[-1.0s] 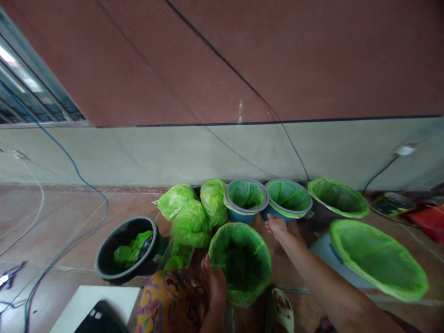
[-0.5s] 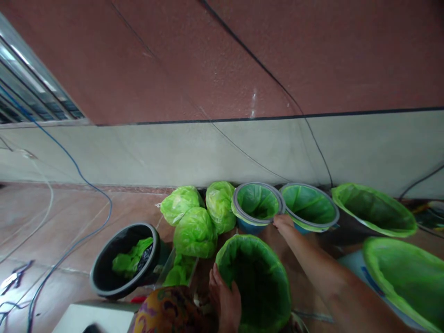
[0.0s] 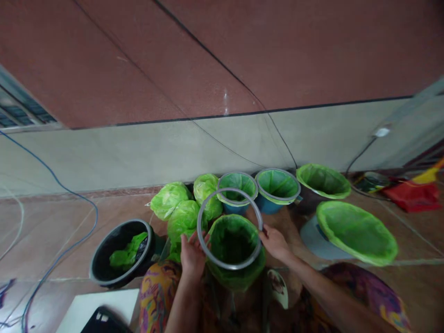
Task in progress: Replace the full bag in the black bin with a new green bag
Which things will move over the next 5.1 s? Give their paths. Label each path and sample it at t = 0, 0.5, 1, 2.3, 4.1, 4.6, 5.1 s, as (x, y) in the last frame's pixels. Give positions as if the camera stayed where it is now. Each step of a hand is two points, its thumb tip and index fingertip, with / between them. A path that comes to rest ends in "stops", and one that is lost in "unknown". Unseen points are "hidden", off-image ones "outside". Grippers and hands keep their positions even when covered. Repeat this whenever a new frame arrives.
gray plastic bin ring: (230, 228) (207, 215) (205, 190) (199, 191) (196, 193) (194, 194) (207, 201)
left hand: (186, 234)/(199, 231) (181, 210)/(185, 208) (183, 198)/(185, 196) (178, 196)/(181, 195) (176, 194)/(178, 194) (174, 195)/(176, 195) (189, 198)/(191, 199)
right hand: (259, 231)/(258, 232) (257, 220)/(256, 229) (232, 215)/(232, 217) (222, 223)/(219, 222) (223, 239)/(215, 234) unknown

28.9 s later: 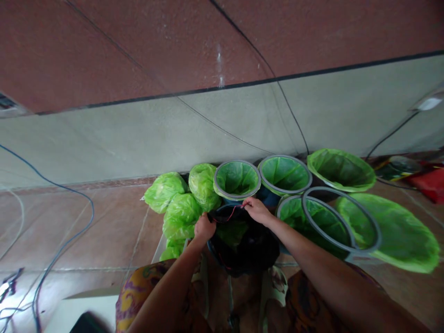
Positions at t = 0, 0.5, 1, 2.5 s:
left hand: (214, 220)/(209, 217) (229, 259)/(226, 273) (228, 270)/(228, 281) (237, 215)/(240, 218)
right hand: (246, 206)/(241, 206) (243, 220)/(238, 219) (239, 215)/(237, 218) (230, 203)/(230, 206)

